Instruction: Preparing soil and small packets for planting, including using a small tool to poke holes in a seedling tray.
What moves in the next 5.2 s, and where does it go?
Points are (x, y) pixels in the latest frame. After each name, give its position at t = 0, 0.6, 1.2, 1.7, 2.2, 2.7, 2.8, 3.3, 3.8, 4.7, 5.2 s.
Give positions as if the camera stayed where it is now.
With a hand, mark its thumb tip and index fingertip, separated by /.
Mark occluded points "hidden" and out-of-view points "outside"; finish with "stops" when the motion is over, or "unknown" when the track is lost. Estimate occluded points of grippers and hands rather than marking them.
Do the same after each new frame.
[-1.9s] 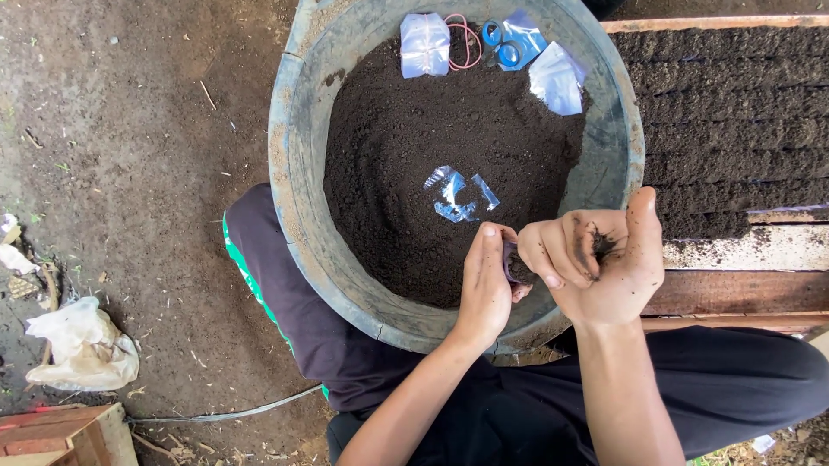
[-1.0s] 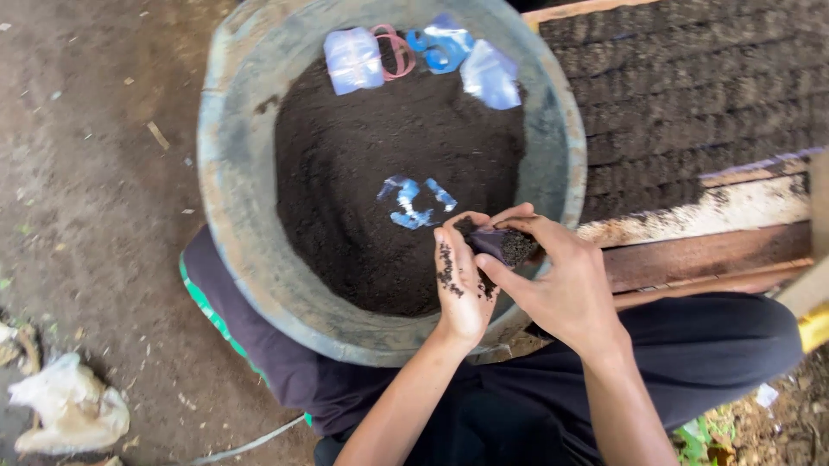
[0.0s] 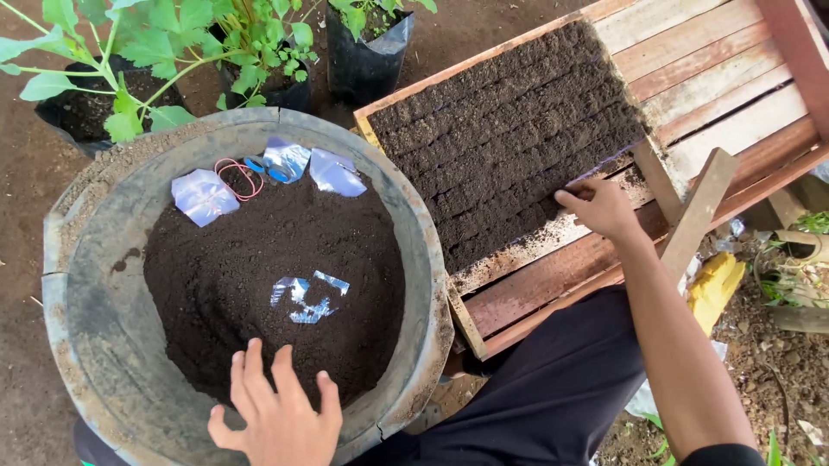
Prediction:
small clear plastic seedling bag: (578, 194) (564, 210) (562, 203) (560, 205) (556, 206) (546, 209) stops
small clear plastic seedling bag: (312, 291) (312, 291) (312, 291) (312, 291) (312, 291) (312, 291) (312, 291) (309, 285) (319, 271) stops
left hand: (321, 377)/(287, 352) (287, 385)/(257, 370) (285, 386)/(265, 371) (287, 388)/(268, 372) (289, 389)/(272, 375) (284, 387)/(268, 377) (280, 379)/(264, 370) (254, 289)/(250, 267) (292, 284)/(297, 262) (284, 275)/(296, 288) (286, 281)/(294, 282)
right hand: (556, 198)/(571, 192) (568, 206)/(568, 193) (567, 210)/(566, 197) (580, 191)/(566, 194) (586, 185)/(562, 192) (594, 179)/(596, 205) (574, 183)/(593, 213) (315, 297)/(326, 274) (315, 288)/(315, 296) (347, 269)/(323, 265) (322, 293)/(319, 287)

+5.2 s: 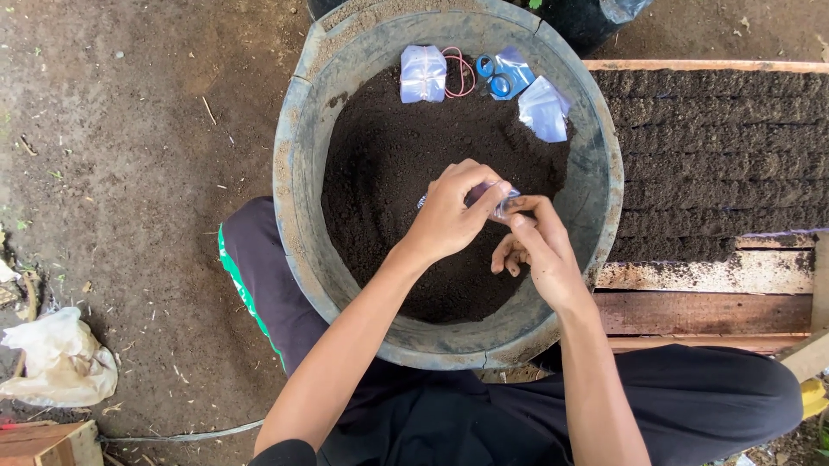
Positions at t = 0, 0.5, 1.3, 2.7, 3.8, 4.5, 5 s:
small clear plastic seedling bag: (497, 201) (504, 216) (448, 173) (454, 168) (516, 225) (521, 233) (522, 233)
left hand: (504, 187)/(506, 192) (479, 215)/(509, 186) (454, 171)/(440, 171) (466, 170)/(449, 173) (534, 242)/(520, 228) stops
right hand: (522, 215)/(512, 209) (561, 223)/(508, 205) (472, 247)/(475, 208) (479, 237)/(475, 244) (650, 172)/(613, 214) (645, 146)/(595, 197) (657, 154)/(593, 208)

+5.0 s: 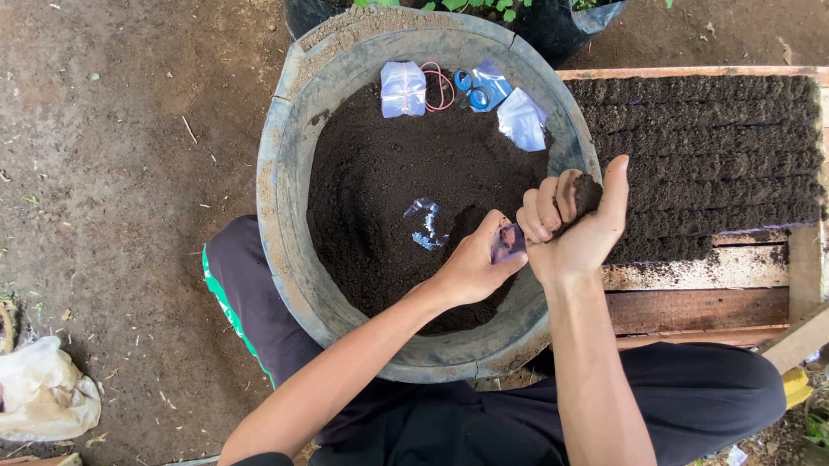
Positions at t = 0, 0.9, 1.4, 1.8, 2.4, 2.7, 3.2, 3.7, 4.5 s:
small clear plastic seedling bag: (508, 242) (507, 243) (508, 243) (507, 243) (504, 235) (454, 194) (461, 201) (442, 209) (494, 240)
left hand: (518, 256)/(509, 243) (519, 259)/(512, 242) (518, 263)/(513, 240) (519, 262)/(512, 237) (529, 253)/(510, 234) (446, 167)/(460, 180) (435, 165)/(463, 181) (418, 162)/(464, 187) (475, 196)/(509, 219)
right hand: (631, 165)/(574, 219) (603, 157)/(560, 217) (608, 160)/(556, 215) (614, 167)/(559, 221) (640, 175)/(557, 236) (513, 197)/(512, 229) (409, 293)/(442, 291) (441, 269)/(450, 286) (613, 178)/(559, 240)

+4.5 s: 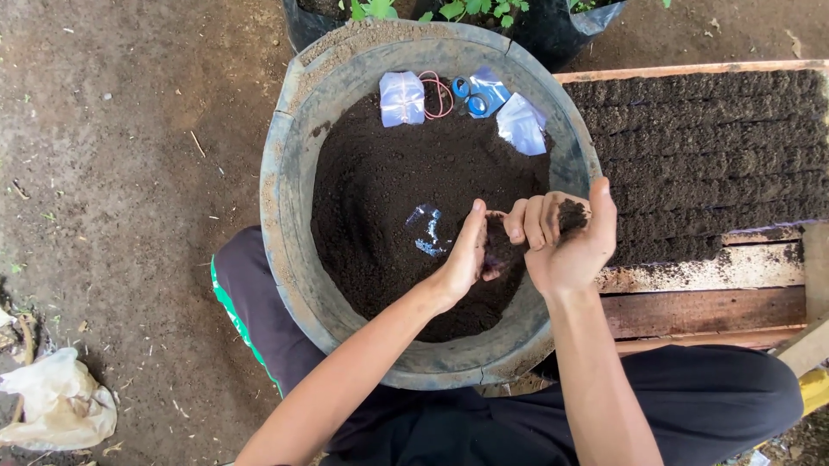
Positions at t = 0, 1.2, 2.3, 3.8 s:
small clear plastic seedling bag: (496, 246) (552, 217) (742, 247) (730, 245)
small clear plastic seedling bag: (427, 230) (427, 230) hidden (476, 235)
left hand: (477, 202)/(512, 224) (489, 199)/(509, 181) (507, 209)/(472, 153) (495, 224)/(481, 246)
right hand: (611, 182)/(559, 245) (560, 215)/(568, 196) (776, 242)/(774, 240) (523, 224)/(529, 257)

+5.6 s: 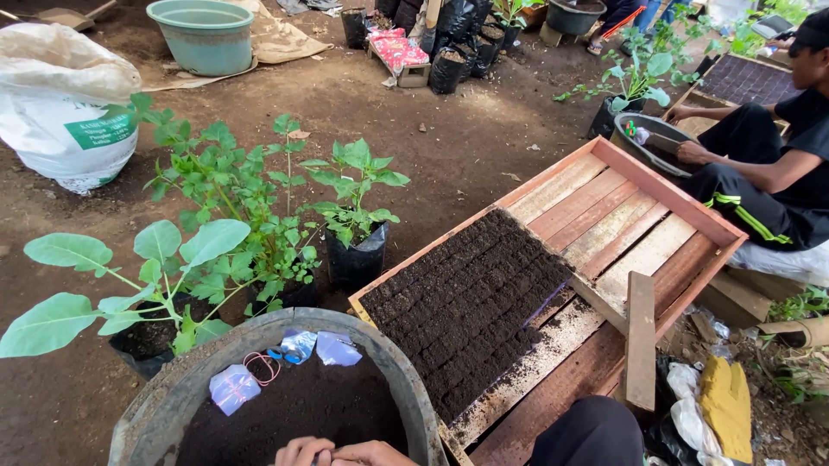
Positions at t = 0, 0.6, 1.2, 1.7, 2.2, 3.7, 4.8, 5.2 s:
small clear plastic seedling bag: hidden (331, 461) (265, 459) (258, 463) (263, 458) (343, 457) (325, 462) outside
right hand: (338, 452)/(329, 441) (337, 459)/outside outside/(361, 439) outside outside (325, 368)/(333, 426) (331, 384)/(328, 427) outside

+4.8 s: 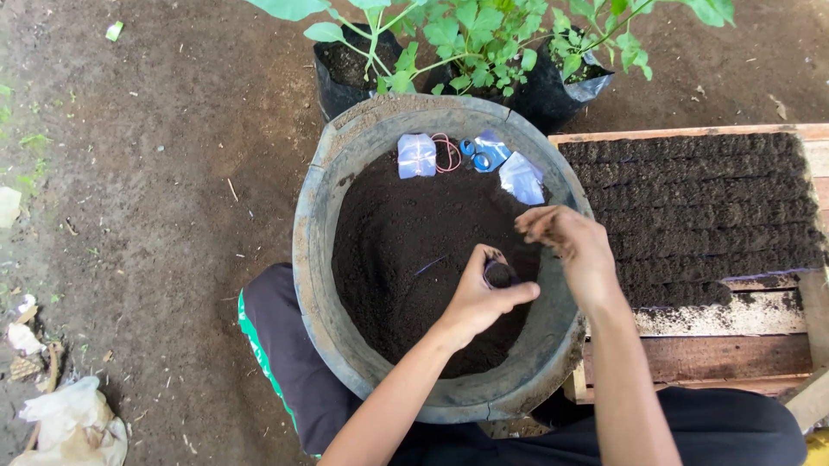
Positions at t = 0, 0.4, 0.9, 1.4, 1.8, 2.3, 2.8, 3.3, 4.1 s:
small clear plastic seedling bag: (499, 274) (438, 266) (448, 254) (440, 252) (486, 277) (498, 283) (509, 273) (535, 272) (761, 293)
left hand: (531, 289)/(508, 269) (413, 228)/(452, 241) (408, 236)/(440, 237) (404, 225)/(440, 234) (457, 240)/(485, 257) (472, 240)/(506, 264) (467, 229)/(508, 241) (479, 245)/(523, 239) (544, 283)/(518, 241)
right hand: (570, 213)/(534, 250) (448, 306)/(451, 285) (425, 357)/(435, 360) (480, 265)/(487, 295) (568, 202)/(552, 248) (575, 213)/(537, 264) (494, 291)/(513, 262) (529, 268)/(536, 263) (756, 290)/(752, 296)

